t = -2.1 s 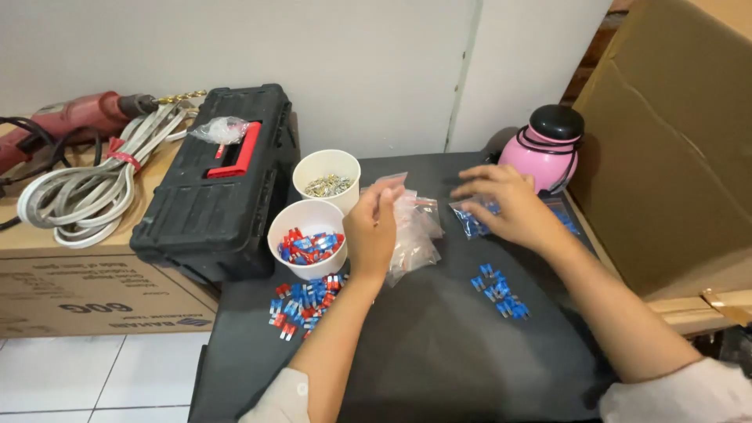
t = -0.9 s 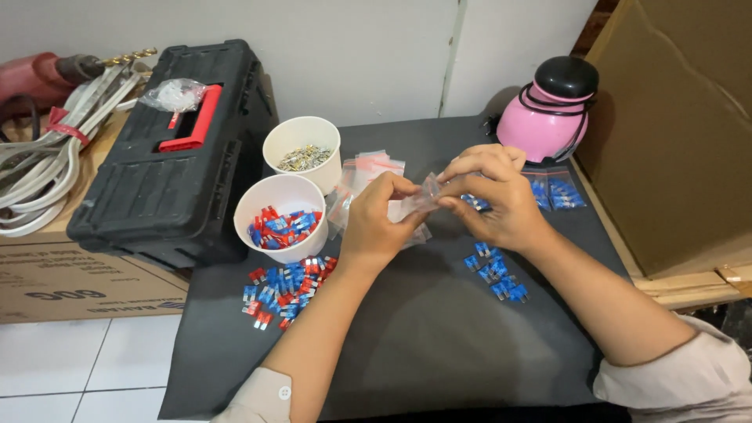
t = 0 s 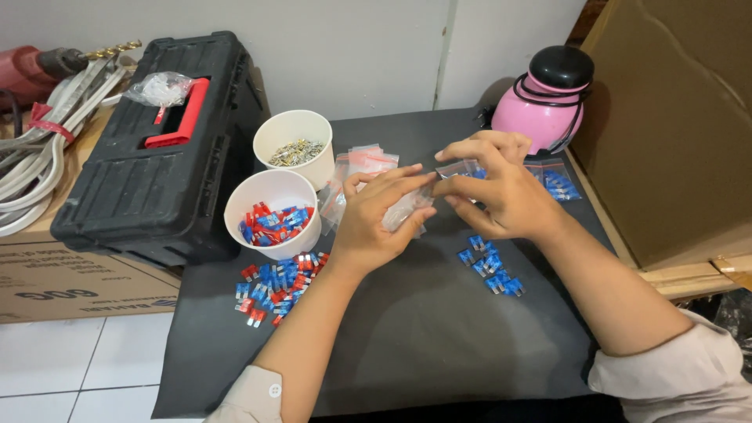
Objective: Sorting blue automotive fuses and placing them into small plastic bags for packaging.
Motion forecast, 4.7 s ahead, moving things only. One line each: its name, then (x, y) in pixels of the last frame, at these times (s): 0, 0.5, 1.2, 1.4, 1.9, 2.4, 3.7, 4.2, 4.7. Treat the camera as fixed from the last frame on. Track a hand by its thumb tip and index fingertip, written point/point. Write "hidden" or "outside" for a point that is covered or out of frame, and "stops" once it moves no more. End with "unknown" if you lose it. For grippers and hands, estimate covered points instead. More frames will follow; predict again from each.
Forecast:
blue blade fuse: (477, 243) (477, 243) (463, 230) (459, 186) (439, 188) hidden hidden hidden hidden
left hand: (435, 209)/(432, 178) (428, 205)/(424, 178) (439, 212)/(428, 186) (430, 204)/(428, 184) (431, 209)/(433, 187) (397, 179)/(410, 159) (421, 192)/(421, 167) (418, 189)/(414, 165) (431, 203)/(415, 173)
right hand: (447, 193)/(441, 193) (460, 206)/(452, 191) (464, 243)/(470, 225) (460, 187)/(465, 179) (447, 177)/(445, 181) (448, 171)/(441, 148) (465, 250)/(446, 222) (458, 241)/(441, 222) (454, 254)/(434, 226)

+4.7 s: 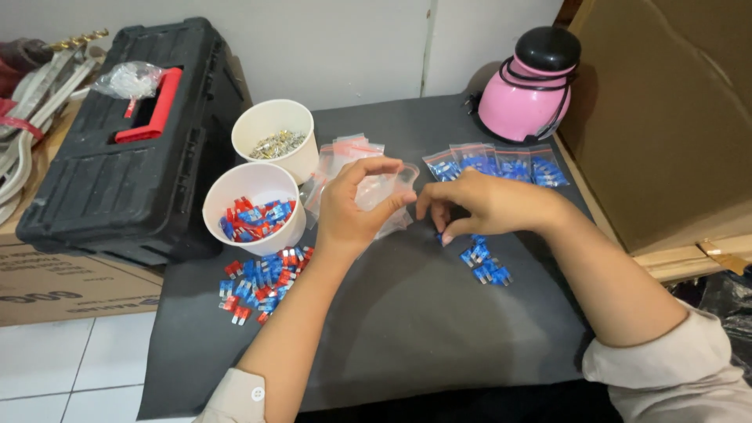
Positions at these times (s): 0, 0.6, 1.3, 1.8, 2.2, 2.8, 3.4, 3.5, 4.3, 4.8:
small clear zip bag: (390, 188) (401, 198) (406, 200) (391, 192) (389, 186) (407, 196) (396, 201) (389, 191) (386, 184) (397, 186)
blue blade fuse: (441, 237) (423, 182) hidden hidden hidden hidden hidden hidden hidden hidden
blue blade fuse: (478, 240) (478, 240) (478, 240) (476, 240) (461, 236) (424, 180) hidden hidden hidden hidden
blue blade fuse: (479, 260) (479, 260) (479, 260) (479, 260) (479, 260) (479, 260) (479, 260) (479, 260) (471, 258) (427, 214)
left hand: (416, 194)/(399, 163) (426, 205)/(413, 178) (406, 188)/(418, 171) (387, 175)/(403, 154) (376, 173)/(395, 147) (415, 205)/(420, 179) (384, 172)/(406, 165) (374, 173)/(395, 160) (363, 166)/(384, 140) (405, 183)/(404, 146)
right hand: (441, 245)/(420, 217) (434, 177)/(436, 176) (433, 179)/(421, 169) (473, 239)/(468, 223) (462, 238)/(461, 229) (431, 174)/(427, 183) (428, 188)/(423, 166) (450, 181)/(442, 153) (466, 263)/(461, 247) (426, 218)/(426, 207)

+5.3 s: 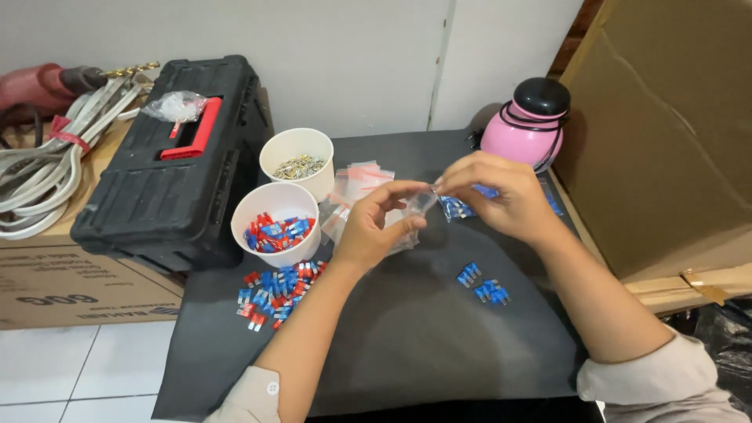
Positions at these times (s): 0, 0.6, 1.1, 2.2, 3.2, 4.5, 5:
small clear zip bag: (415, 206) (408, 214) (417, 191) (415, 209) (405, 226) (413, 222) (409, 221)
blue blade fuse: (472, 270) (472, 270) (472, 270) (472, 270) (470, 267) (443, 203) hidden
left hand: (430, 222)/(424, 181) (410, 199)/(419, 181) (422, 212)/(425, 187) (434, 226)/(430, 196) (408, 208)/(425, 191) (408, 198)/(427, 189) (402, 213)/(417, 181)
right hand: (441, 190)/(438, 193) (415, 194)/(411, 196) (433, 180)/(437, 182) (421, 188)/(424, 194) (473, 266)/(467, 250) (443, 208)/(443, 204) (468, 282)/(460, 268)

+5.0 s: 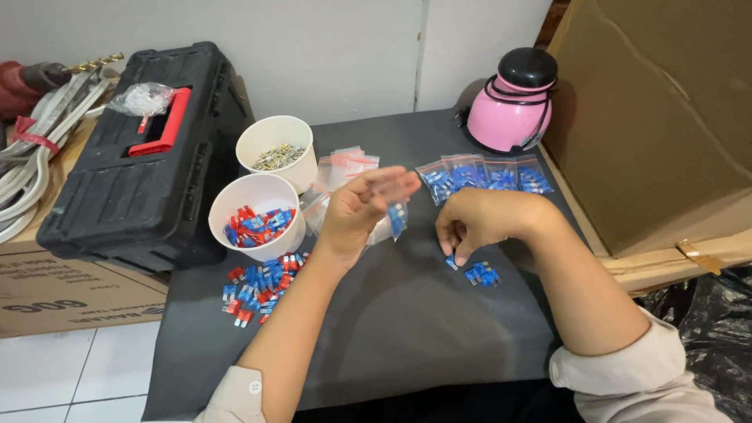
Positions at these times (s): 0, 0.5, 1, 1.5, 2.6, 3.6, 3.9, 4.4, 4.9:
blue blade fuse: (452, 261) (421, 190) (403, 190) hidden hidden hidden hidden hidden hidden
blue blade fuse: (490, 277) (490, 277) (490, 277) (490, 277) (490, 282) (432, 239) (421, 179) hidden hidden
blue blade fuse: (485, 275) (485, 275) (485, 275) (485, 275) (485, 275) (485, 275) (485, 275) (485, 275) (452, 257)
left hand: (384, 201)/(401, 166) (414, 224)/(405, 180) (417, 213)/(408, 178) (413, 208)/(404, 173) (412, 208)/(401, 170) (411, 208)/(399, 172) (417, 215)/(406, 177) (416, 211)/(407, 177) (404, 190)/(402, 166)
right hand: (460, 267)/(452, 254) (425, 191)/(426, 185) (411, 184)/(408, 185) (475, 261)/(464, 242) (488, 281)/(477, 255) (434, 243)/(435, 235) (427, 178)/(426, 174) (426, 188)/(427, 189) (461, 267)/(448, 253)

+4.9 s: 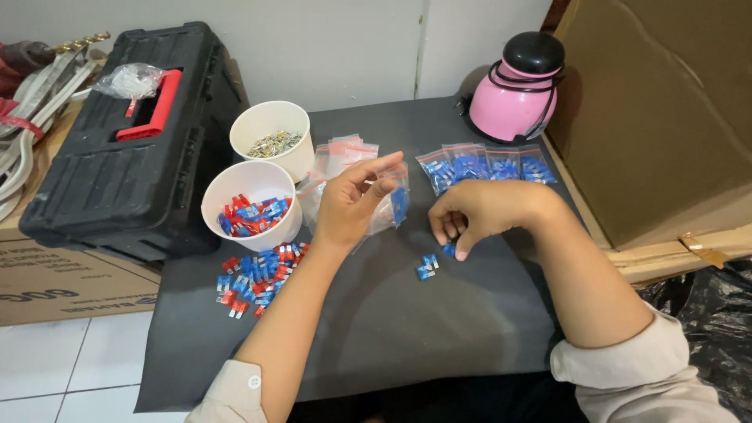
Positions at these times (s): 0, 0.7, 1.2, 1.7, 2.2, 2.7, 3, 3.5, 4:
small clear zip bag: (396, 195) (394, 191) (400, 193) (396, 199) (400, 176) (402, 176) (397, 177) (400, 185) (404, 209)
blue blade fuse: (449, 249) (441, 244) (413, 160) hidden hidden hidden hidden hidden hidden
left hand: (400, 179)/(399, 155) (399, 177)/(397, 151) (405, 186)/(400, 157) (409, 191)/(411, 167) (414, 197)/(403, 161) (421, 204)/(408, 172) (403, 187)/(394, 181) (405, 185)/(407, 172) (391, 186)/(409, 153)
right hand: (458, 259)/(444, 244) (446, 257)/(436, 243) (413, 161)/(416, 149) (404, 188)/(407, 186) (411, 171)/(412, 167) (409, 168)/(415, 156) (414, 163)/(409, 155) (409, 166)/(404, 164) (410, 174)/(409, 168)

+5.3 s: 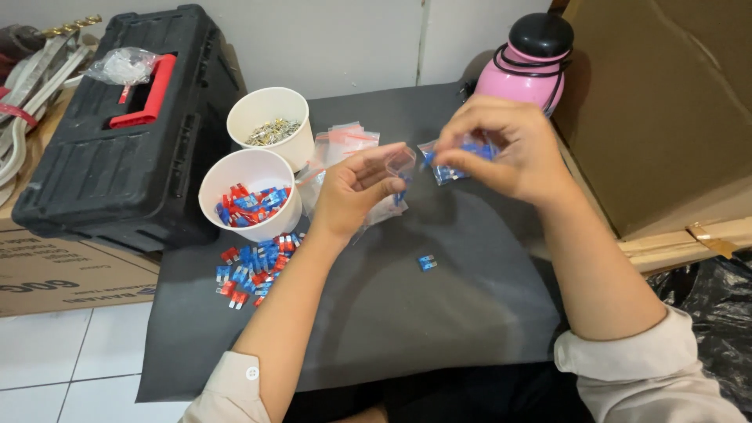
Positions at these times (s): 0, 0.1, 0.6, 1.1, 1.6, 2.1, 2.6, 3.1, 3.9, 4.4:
small clear zip bag: (399, 176) (405, 182) (403, 184) (395, 170) (391, 169) (396, 177) (397, 189) (397, 205) (386, 158) (381, 150)
blue blade fuse: (427, 262) (427, 262) (427, 262) (427, 262) (422, 265) (414, 143) (405, 176) hidden hidden hidden
left hand: (407, 185)/(399, 146) (412, 184)/(408, 150) (406, 175)/(410, 147) (386, 159)/(398, 134) (392, 163)/(391, 134) (402, 170)/(409, 140) (411, 188)/(419, 162) (408, 178)/(424, 165) (389, 163)/(387, 151) (402, 173)/(374, 137)
right hand: (434, 162)/(439, 152) (433, 147)/(437, 139) (427, 147)/(431, 149) (433, 262)/(410, 250) (429, 262)/(412, 261) (423, 142)/(424, 136) (420, 171)/(418, 170) (415, 202)/(410, 199) (401, 150)/(409, 114) (391, 158)/(400, 112)

